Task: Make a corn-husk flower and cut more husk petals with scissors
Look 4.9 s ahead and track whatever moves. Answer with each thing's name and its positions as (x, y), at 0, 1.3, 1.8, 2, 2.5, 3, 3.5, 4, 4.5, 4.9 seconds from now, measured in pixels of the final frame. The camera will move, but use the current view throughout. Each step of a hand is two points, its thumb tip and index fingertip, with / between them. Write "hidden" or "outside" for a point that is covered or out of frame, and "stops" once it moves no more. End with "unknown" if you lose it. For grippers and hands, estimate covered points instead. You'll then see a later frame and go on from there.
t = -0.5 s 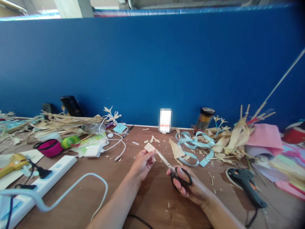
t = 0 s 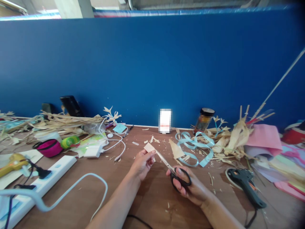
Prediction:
black-handled scissors: (172, 170) (169, 170) (167, 175) stops
small rectangular corn-husk piece: (150, 148) (155, 151) (163, 159) (166, 161) (169, 163) (172, 166) (170, 166) (172, 167) (171, 165) (172, 164)
left hand: (156, 151)/(154, 151) (158, 152)/(158, 150) (167, 160)/(165, 157) (170, 164)/(169, 164) (170, 165)/(170, 157) (170, 167)/(173, 166) (168, 165)/(170, 166) (155, 151)/(156, 152) (150, 150)/(151, 146) (170, 163)/(170, 166)
right hand: (175, 168)/(168, 173) (174, 181)/(171, 170) (171, 167)/(169, 165) (170, 167)/(171, 168) (175, 164)/(173, 165) (175, 167)/(172, 168) (175, 167)/(173, 170) (178, 163)/(176, 167) stops

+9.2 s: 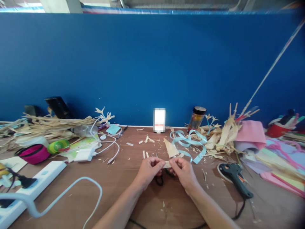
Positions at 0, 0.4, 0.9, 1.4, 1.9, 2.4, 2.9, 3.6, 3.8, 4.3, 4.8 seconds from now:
black-handled scissors: (161, 174) (161, 174) (161, 174) (161, 174) (161, 174) (161, 174) (161, 174) (161, 174) (161, 174) (161, 174) (164, 167)
small rectangular corn-husk piece: (167, 164) (166, 164) (167, 164) (166, 168) (167, 164) (167, 163) (166, 166) (167, 164) (167, 166) (150, 153) (150, 153)
left hand: (164, 160)/(164, 164) (164, 160)/(164, 166) (165, 162)/(165, 166) (166, 165)/(166, 169) (161, 162)/(162, 166) (166, 163)/(168, 165) (164, 166)/(167, 168) (162, 162)/(164, 164) (164, 164)/(166, 166) (157, 156)/(158, 154) (153, 153)/(153, 150)
right hand: (170, 160)/(169, 164) (170, 161)/(169, 164) (172, 158)/(168, 163) (168, 163)/(167, 167) (173, 160)/(172, 165) (172, 161)/(171, 165) (170, 164)/(168, 166) (172, 160)/(170, 159) (170, 162)/(168, 165) (180, 152)/(179, 155) (164, 173)/(167, 167)

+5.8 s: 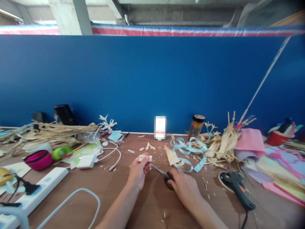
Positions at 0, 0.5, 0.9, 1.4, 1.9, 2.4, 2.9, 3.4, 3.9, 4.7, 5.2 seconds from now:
black-handled scissors: (164, 175) (172, 168) (176, 167) (175, 168) (176, 166) (176, 166) (176, 166) (166, 179) (169, 177) stops
small rectangular corn-husk piece: (145, 158) (152, 163) (161, 170) (164, 172) (163, 166) (161, 167) (146, 157) stops
left hand: (148, 156)/(147, 154) (154, 161)/(153, 158) (164, 169)/(163, 169) (160, 166)/(161, 170) (166, 169)/(165, 170) (166, 169)/(166, 171) (152, 158)/(152, 159) stops
right hand: (172, 180)/(171, 177) (167, 173)/(168, 162) (169, 172)/(171, 163) (170, 171)/(172, 165) (171, 167)/(174, 163) (168, 170)/(172, 163) (171, 169)/(171, 163) (173, 177)/(160, 185) (175, 173)/(162, 184) stops

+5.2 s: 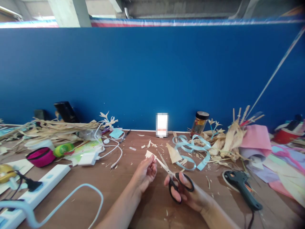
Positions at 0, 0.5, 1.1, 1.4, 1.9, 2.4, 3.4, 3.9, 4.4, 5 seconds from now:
black-handled scissors: (172, 176) (172, 175) (172, 174) (172, 174) (171, 171) (170, 174) (174, 168) (170, 170) stops
small rectangular corn-husk piece: (151, 155) (149, 154) (149, 154) (148, 154) (146, 153) (150, 155) (161, 166) (163, 167) (167, 168) (170, 167)
left hand: (154, 156)/(153, 159) (153, 156)/(152, 159) (153, 156)/(152, 159) (153, 156)/(152, 159) (150, 154)/(150, 155) (152, 156)/(153, 154) (164, 166)/(165, 165) (167, 169)/(168, 168) (169, 169)/(167, 167) (171, 171)/(173, 168)
right hand: (179, 172)/(166, 184) (178, 173)/(167, 182) (177, 173)/(166, 183) (176, 172)/(167, 183) (171, 178)/(175, 173) (174, 184)/(173, 176) (176, 181)/(176, 180) (172, 176)/(169, 177) (170, 170)/(170, 172) (172, 168)/(171, 172)

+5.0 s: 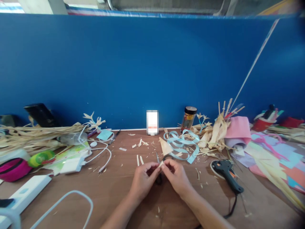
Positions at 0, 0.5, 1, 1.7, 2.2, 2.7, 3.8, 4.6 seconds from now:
small rectangular corn-husk piece: (160, 165) (160, 165) (159, 171) (159, 168) (158, 169) (159, 165) (158, 160) (158, 162)
narrow corn-husk strip: hidden hidden hidden (145, 164) (135, 160) stops
left hand: (161, 169)/(163, 165) (160, 168)/(164, 164) (159, 167)/(163, 164) (145, 158)/(147, 159) (135, 156)/(136, 151) (152, 161)/(153, 158) (154, 164)/(155, 162) (157, 166)/(157, 165)
right hand: (162, 165)/(162, 169) (162, 166)/(160, 170) (162, 168)/(160, 171) (164, 165)/(164, 170) (163, 167)/(161, 170) (164, 163)/(164, 167) (163, 164)/(161, 158) (163, 164)/(163, 164)

